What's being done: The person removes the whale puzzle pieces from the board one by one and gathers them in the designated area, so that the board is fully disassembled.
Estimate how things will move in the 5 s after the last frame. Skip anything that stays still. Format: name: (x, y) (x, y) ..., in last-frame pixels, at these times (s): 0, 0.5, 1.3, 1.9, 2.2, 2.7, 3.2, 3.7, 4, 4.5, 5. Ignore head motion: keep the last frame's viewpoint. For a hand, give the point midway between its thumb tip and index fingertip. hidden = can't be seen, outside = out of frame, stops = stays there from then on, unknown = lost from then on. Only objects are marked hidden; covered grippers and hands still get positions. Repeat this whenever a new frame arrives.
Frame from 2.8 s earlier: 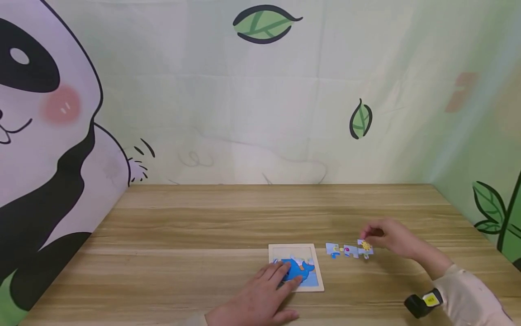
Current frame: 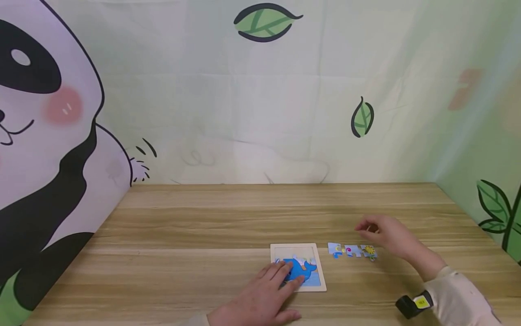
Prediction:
right hand: (346, 227) (336, 226) (318, 235) (305, 245) (301, 250) (299, 256) (299, 258) (300, 257) (301, 258) (298, 257) (300, 254)

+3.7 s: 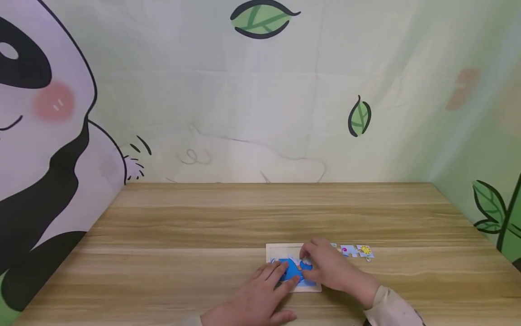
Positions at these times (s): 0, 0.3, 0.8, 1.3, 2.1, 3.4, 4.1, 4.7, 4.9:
whale tail puzzle piece: (306, 265) (307, 265) (306, 264) (307, 261) (308, 256) (337, 243) (360, 254) (368, 264) (371, 266)
right hand: (296, 257) (297, 258) (294, 257) (296, 254) (301, 243) (326, 231) (346, 240) (353, 249) (355, 251)

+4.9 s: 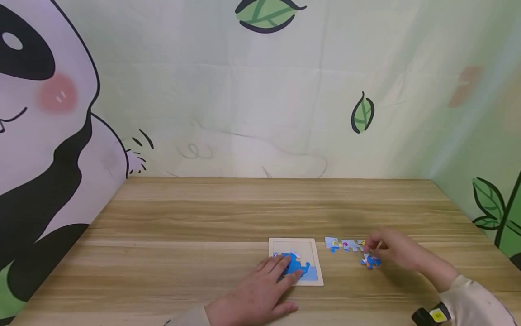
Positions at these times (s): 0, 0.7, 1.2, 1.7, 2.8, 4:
right hand: (356, 246) (358, 248) (357, 244) (343, 239) (310, 235) (290, 245)

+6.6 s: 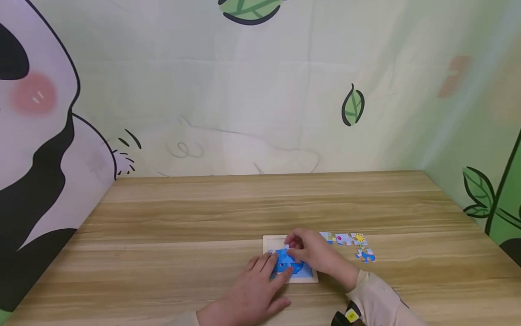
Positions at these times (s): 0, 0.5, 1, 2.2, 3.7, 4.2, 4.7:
blue whale body puzzle piece: (288, 254) (288, 254) (297, 244) (328, 237) (350, 258) stops
right hand: (281, 240) (281, 239) (290, 229) (317, 222) (336, 239) (336, 238) (320, 234)

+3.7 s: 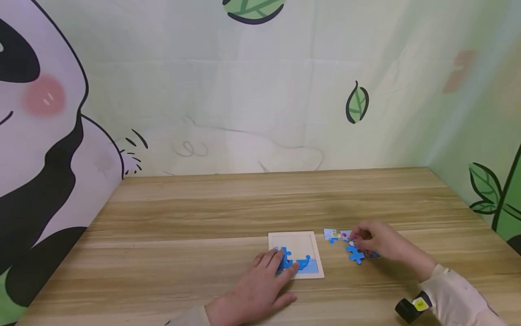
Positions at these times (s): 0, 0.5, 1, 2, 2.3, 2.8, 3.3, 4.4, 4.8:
whale head puzzle piece: (283, 253) (283, 253) (283, 253) (283, 253) (283, 253) (280, 256) (279, 256) (283, 246) (293, 238)
right hand: (341, 236) (341, 235) (325, 231) (290, 234) (282, 238) (279, 246) (279, 244) (283, 235) (292, 228)

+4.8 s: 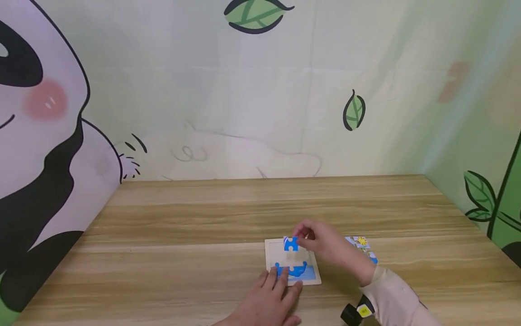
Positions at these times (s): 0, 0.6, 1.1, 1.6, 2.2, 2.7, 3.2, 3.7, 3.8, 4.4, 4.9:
whale head puzzle piece: (291, 244) (306, 238) (317, 240) (326, 248) (332, 257) (333, 259) (333, 261) (333, 262) (333, 262) hidden hidden
right hand: (290, 233) (303, 227) (313, 228) (320, 235) (325, 243) (327, 245) (325, 244) (313, 238) (312, 239) (303, 251) (300, 258)

